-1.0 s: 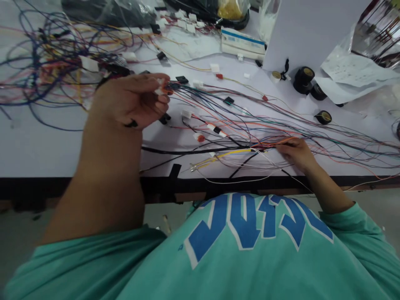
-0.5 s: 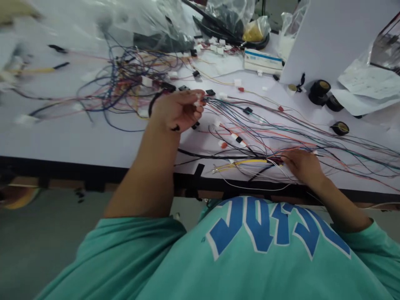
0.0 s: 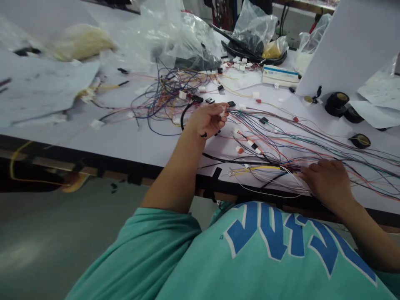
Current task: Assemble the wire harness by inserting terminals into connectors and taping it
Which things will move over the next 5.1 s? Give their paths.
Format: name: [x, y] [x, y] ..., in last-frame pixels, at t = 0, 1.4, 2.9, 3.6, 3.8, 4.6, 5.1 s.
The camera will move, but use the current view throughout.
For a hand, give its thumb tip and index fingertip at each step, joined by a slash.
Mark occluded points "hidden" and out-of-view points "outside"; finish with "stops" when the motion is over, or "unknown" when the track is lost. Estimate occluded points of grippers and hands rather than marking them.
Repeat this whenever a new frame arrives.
multicolored wire bundle with white connector: [262, 137] [266, 136] [267, 139] [272, 138] [285, 145] [296, 148] [297, 149]
left hand: [222, 110]/[226, 105] [229, 110]/[229, 105] [225, 115]/[227, 109] [232, 114]/[238, 108] [238, 116]/[243, 111] [239, 121]/[246, 115] [241, 121]/[249, 115]
right hand: [301, 172]/[302, 176] [275, 207]/[259, 198] [329, 186]/[321, 198] [211, 150]/[204, 154] [235, 132]/[231, 138] [251, 126]/[248, 132] [254, 125]/[250, 131]

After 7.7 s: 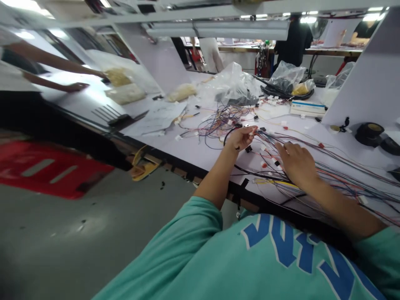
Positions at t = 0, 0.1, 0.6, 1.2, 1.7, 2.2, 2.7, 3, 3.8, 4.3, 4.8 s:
multicolored wire bundle with white connector: [275, 150] [276, 148] [277, 152] [281, 164] [276, 166] [277, 166] [279, 167] [279, 166] [278, 167] stops
left hand: [254, 130]/[257, 127] [254, 130]/[258, 126] [265, 136]/[260, 130] [256, 142]/[251, 134] [251, 143]/[247, 137] [254, 128]/[250, 134] [253, 130]/[249, 134] [249, 145]/[252, 134] [254, 146]/[250, 139] [257, 147]/[255, 142] [253, 139]/[253, 138]
right hand: [285, 156]/[275, 144] [278, 154]/[278, 137] [266, 149]/[266, 154] [288, 172]/[282, 172] [286, 176]/[280, 170] [287, 177]/[286, 175] [292, 177]/[287, 173] [292, 176]/[288, 173] [287, 177]/[285, 178] [289, 178]/[284, 177] [293, 180]/[288, 178]

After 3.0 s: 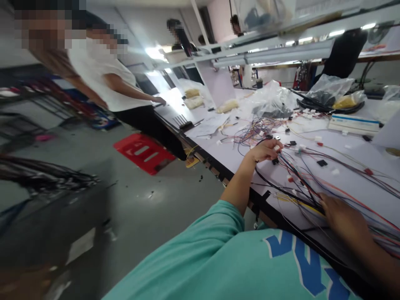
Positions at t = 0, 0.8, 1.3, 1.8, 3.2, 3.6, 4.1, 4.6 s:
multicolored wire bundle with white connector: [306, 185] [305, 187] [307, 189] [306, 189] [310, 188] [312, 187] [320, 200] [314, 199]
left hand: [276, 158]/[280, 148] [281, 160]/[278, 152] [284, 162]/[282, 156] [281, 152]/[281, 152] [282, 142]/[281, 147] [281, 145]/[276, 148] [278, 160]/[272, 158] [276, 165]/[268, 161]
right hand: [322, 201]/[317, 195] [316, 201]/[313, 201] [318, 203]/[312, 200] [323, 206]/[317, 202] [322, 204]/[319, 204] [331, 192]/[324, 187] [367, 190]/[363, 182] [369, 189]/[370, 185]

